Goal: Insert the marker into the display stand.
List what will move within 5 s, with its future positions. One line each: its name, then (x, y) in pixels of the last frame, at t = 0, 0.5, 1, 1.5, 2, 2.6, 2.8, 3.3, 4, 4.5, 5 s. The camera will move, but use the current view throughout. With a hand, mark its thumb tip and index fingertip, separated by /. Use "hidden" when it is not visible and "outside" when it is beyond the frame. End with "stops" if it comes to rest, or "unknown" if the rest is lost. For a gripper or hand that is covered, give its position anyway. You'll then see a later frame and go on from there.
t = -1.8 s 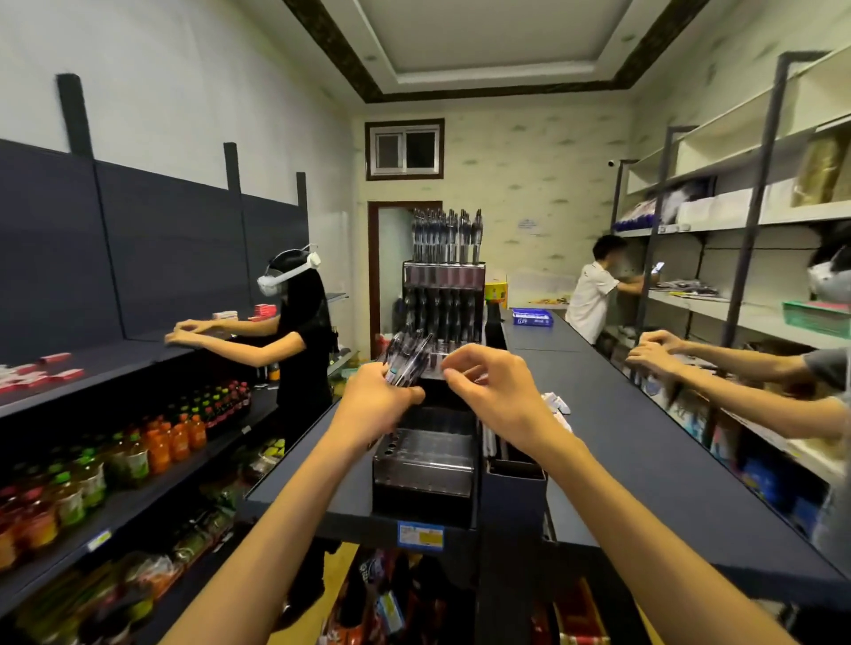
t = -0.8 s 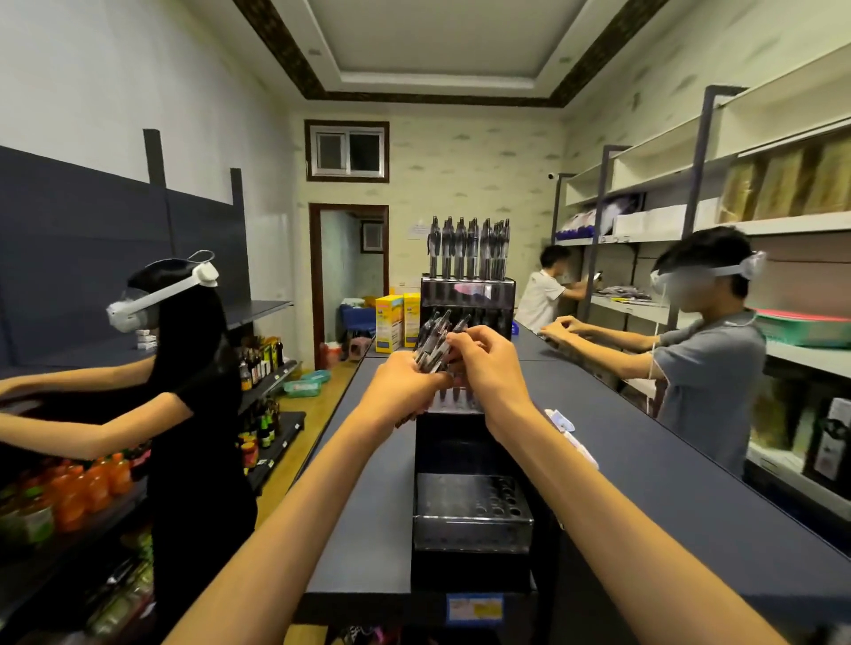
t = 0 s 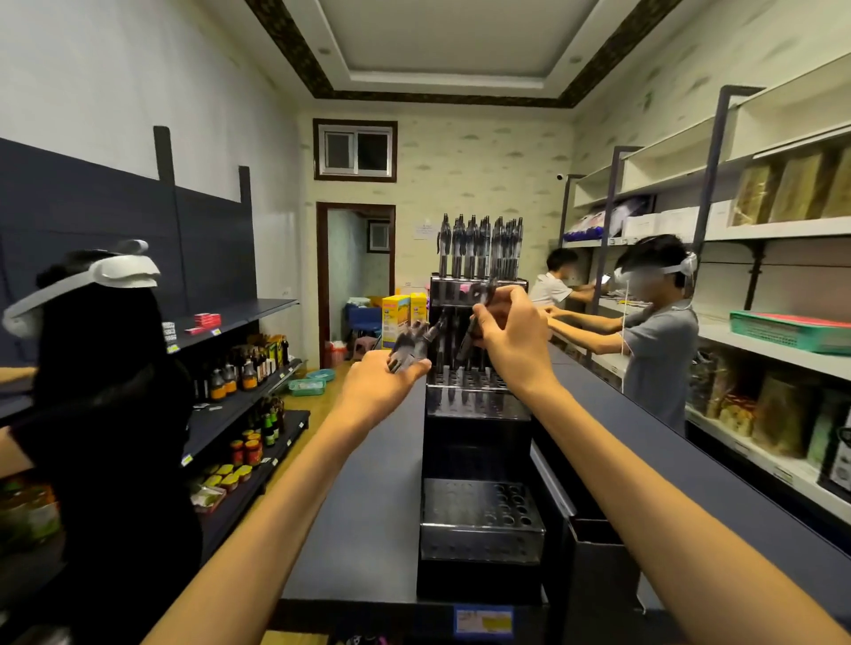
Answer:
bunch of black markers: (408, 348) (394, 343) (413, 345) (435, 341) (407, 341) (408, 348) (410, 346) (427, 337) (428, 346) (420, 339) (427, 345)
black marker: (469, 330) (458, 339) (454, 370) hidden hidden hidden hidden hidden hidden hidden hidden
black marker: hidden hidden hidden hidden (493, 317) (472, 340) (469, 360) hidden hidden hidden hidden
black marker: hidden hidden hidden hidden hidden hidden hidden hidden (489, 330) (497, 328) (484, 358)
left hand: (428, 354)/(415, 377) (409, 360)/(399, 372) (427, 371)/(418, 385) (454, 360)/(445, 374) (417, 369)/(404, 386) (417, 375)/(404, 395) (418, 372)/(406, 393) (439, 364)/(425, 384) (435, 373)/(416, 383) (423, 365)/(409, 378) (425, 370)/(414, 382)
right hand: (480, 305)/(489, 300) (457, 321)/(465, 322) (457, 348)/(458, 350) (445, 347)/(445, 351) (502, 297)/(513, 302) (469, 324)/(482, 327) (463, 348)/(474, 351) (460, 335)/(462, 334) (512, 302)/(506, 308) (501, 308)/(502, 300) (476, 345)/(487, 347)

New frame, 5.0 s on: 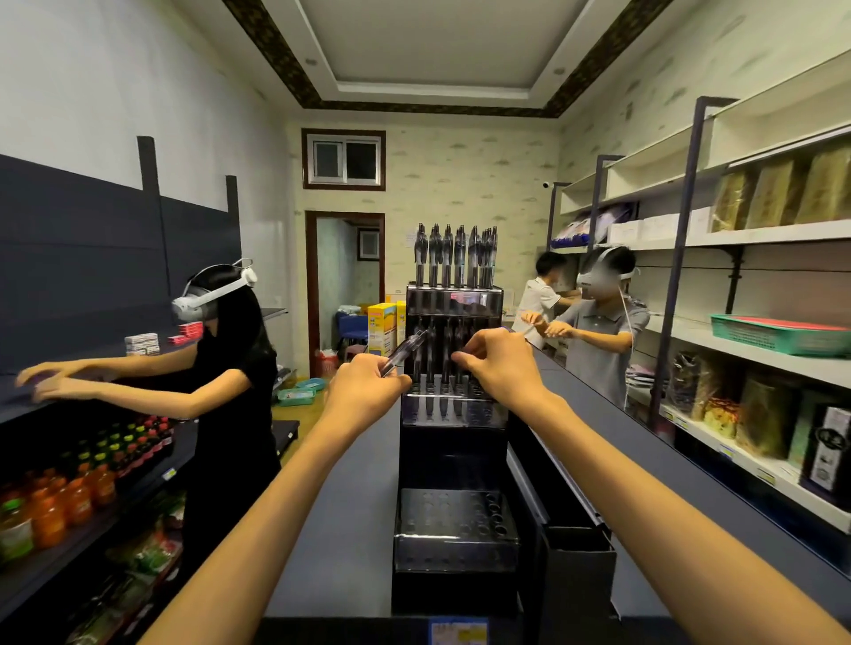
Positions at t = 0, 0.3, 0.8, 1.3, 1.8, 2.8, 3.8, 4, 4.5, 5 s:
bunch of black markers: (402, 354) (409, 347) (430, 355) (408, 347) (406, 348) (430, 346) hidden hidden hidden hidden
black marker: hidden hidden hidden hidden hidden hidden (499, 332) (495, 345) (489, 364) hidden
left hand: (400, 379)/(388, 392) (410, 370)/(399, 380) (431, 373)/(420, 369) (406, 373)/(390, 382) (401, 371)/(388, 387) (433, 375)/(417, 381) (425, 377)/(417, 366) (422, 378)/(415, 368) (419, 385)/(414, 374) (476, 397)/(481, 369)
right hand: (452, 353)/(464, 355) (439, 359)/(440, 355) (442, 337)/(443, 355) (503, 299)/(500, 307) (483, 314)/(488, 315) (450, 338)/(448, 343) (502, 305)/(506, 304) (496, 314)/(502, 314) (482, 348)/(493, 355) (528, 384)/(536, 370)

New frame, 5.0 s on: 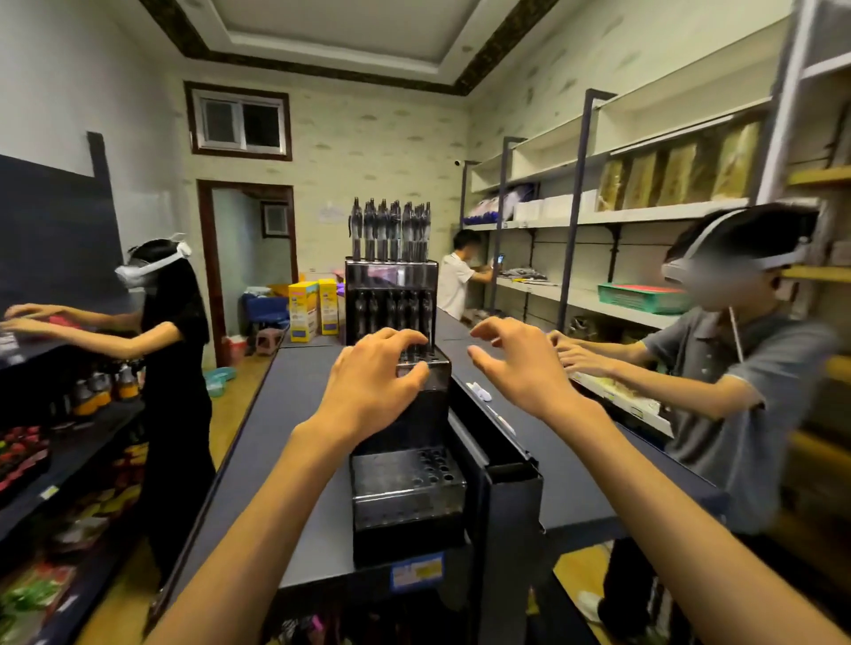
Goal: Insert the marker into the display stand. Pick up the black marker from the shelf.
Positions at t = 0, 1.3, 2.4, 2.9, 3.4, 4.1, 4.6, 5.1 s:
left hand: (424, 362)/(425, 336) outside outside outside outside outside outside outside
right hand: (468, 348)/(473, 334) outside outside outside outside outside outside outside

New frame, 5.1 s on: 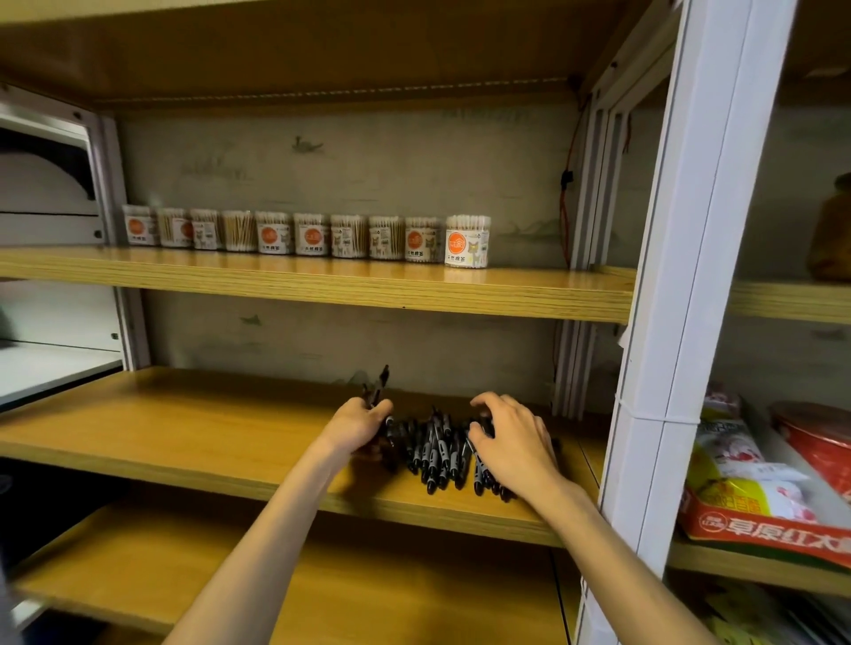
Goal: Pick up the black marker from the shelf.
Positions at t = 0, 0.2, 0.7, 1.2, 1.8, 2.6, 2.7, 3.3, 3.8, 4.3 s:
bunch of black markers: (376, 403) (359, 408) (376, 433) (380, 436) (396, 437) (371, 448) (368, 448) (349, 389) stops
left hand: (388, 400)/(381, 420) (371, 415)/(350, 433) (398, 431)/(344, 445) (401, 425)/(352, 425) (419, 431)/(358, 435) (396, 433)/(359, 431) (394, 435)/(358, 434) (379, 386)/(372, 405) (377, 414)/(374, 424) (365, 413)/(357, 432)
right hand: (472, 418)/(470, 395) (467, 414)/(466, 391) (468, 419)/(465, 397) (468, 420)/(465, 399) (472, 426)/(470, 405) (467, 427)/(465, 406) (466, 427)/(464, 407) (457, 418)/(455, 398) (456, 418)/(453, 398) (431, 427)/(425, 408)

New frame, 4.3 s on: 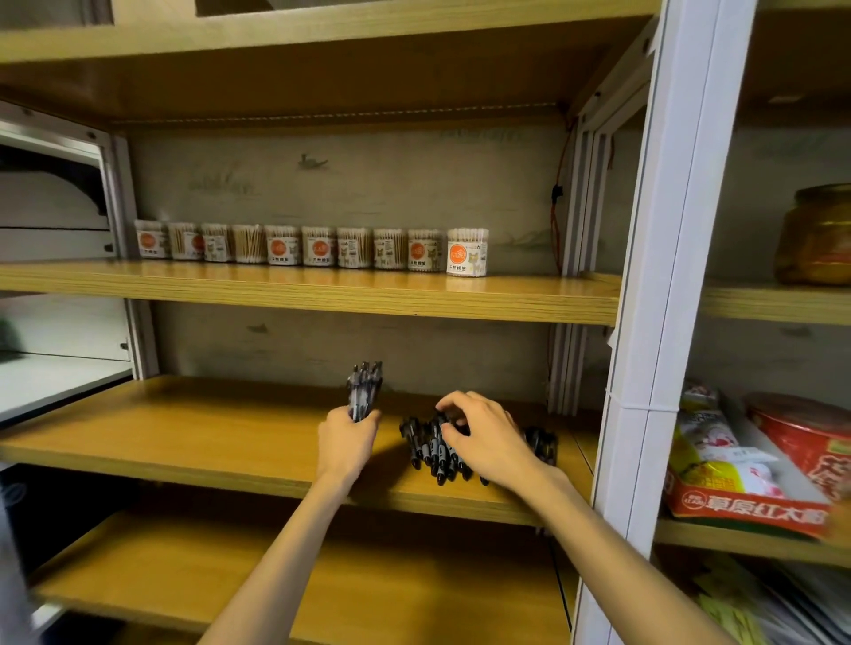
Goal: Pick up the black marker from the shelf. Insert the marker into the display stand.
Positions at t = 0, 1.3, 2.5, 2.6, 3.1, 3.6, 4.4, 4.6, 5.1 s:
right hand: (440, 423)/(434, 406) outside unknown

